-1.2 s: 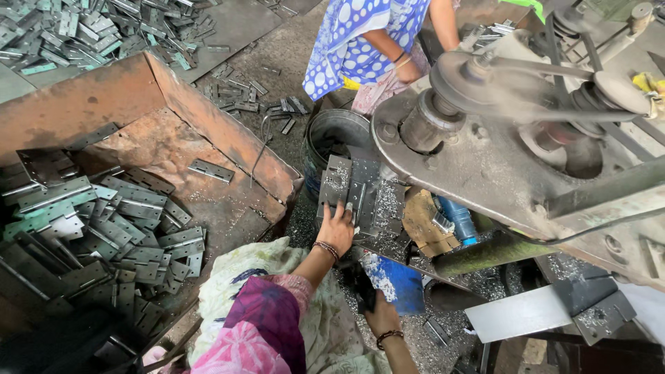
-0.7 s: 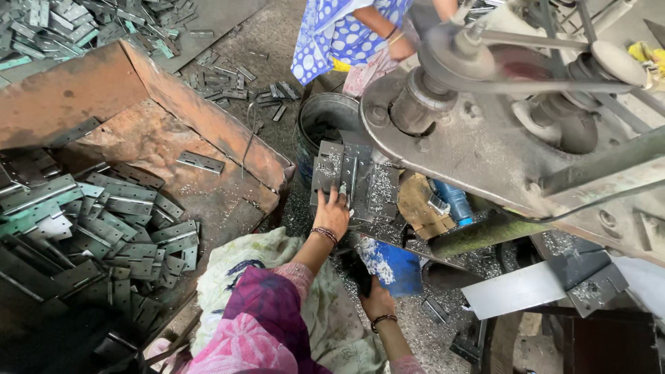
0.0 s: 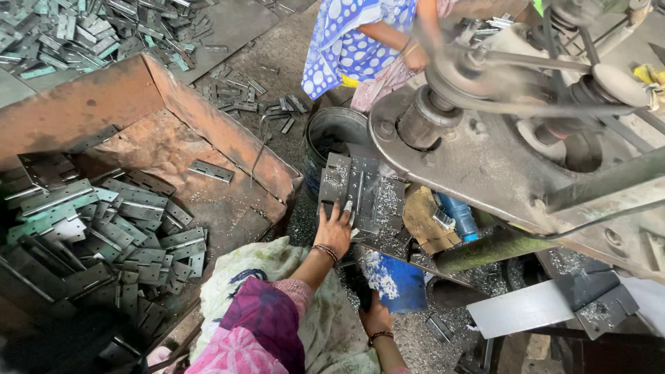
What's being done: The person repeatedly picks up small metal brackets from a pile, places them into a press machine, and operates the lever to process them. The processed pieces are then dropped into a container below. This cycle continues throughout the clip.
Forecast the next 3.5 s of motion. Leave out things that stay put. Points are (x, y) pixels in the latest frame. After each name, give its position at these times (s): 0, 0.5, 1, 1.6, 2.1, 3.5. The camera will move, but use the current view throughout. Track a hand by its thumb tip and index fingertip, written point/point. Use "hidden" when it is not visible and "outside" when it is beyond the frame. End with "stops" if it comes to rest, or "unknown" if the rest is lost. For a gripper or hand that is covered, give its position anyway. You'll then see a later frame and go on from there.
steel hinge: (359, 193) (370, 185) (366, 181) (366, 175) stops
black machine lever handle: (359, 287) (368, 289) (363, 286) (365, 282) (361, 293) (358, 273)
left hand: (351, 231)/(347, 221) (360, 217)/(356, 206) (352, 219)/(347, 212) (353, 210)/(349, 201) (352, 210)/(349, 202) (347, 269)/(356, 262)
right hand: (361, 302)/(374, 284) (364, 308)/(376, 291) (366, 306)/(378, 289) (373, 307)/(383, 289) (360, 308)/(374, 287) (357, 273)/(360, 250)

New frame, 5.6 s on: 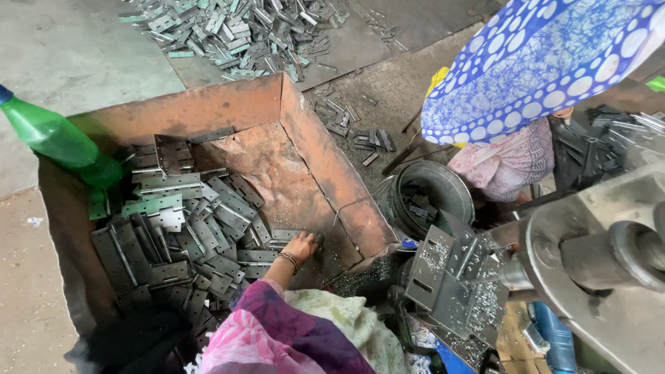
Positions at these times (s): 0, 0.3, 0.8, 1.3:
steel hinge: (296, 237) (330, 254) (472, 334) (436, 284)
black machine lever handle: (412, 348) outside (424, 359) (419, 351)
left hand: (314, 248)/(316, 243) (317, 264)/(325, 259) (434, 324)/(443, 322) (411, 314)/(413, 305)
right hand: (417, 364)/(438, 341) outside/(442, 353) outside/(446, 361) outside/(443, 359)

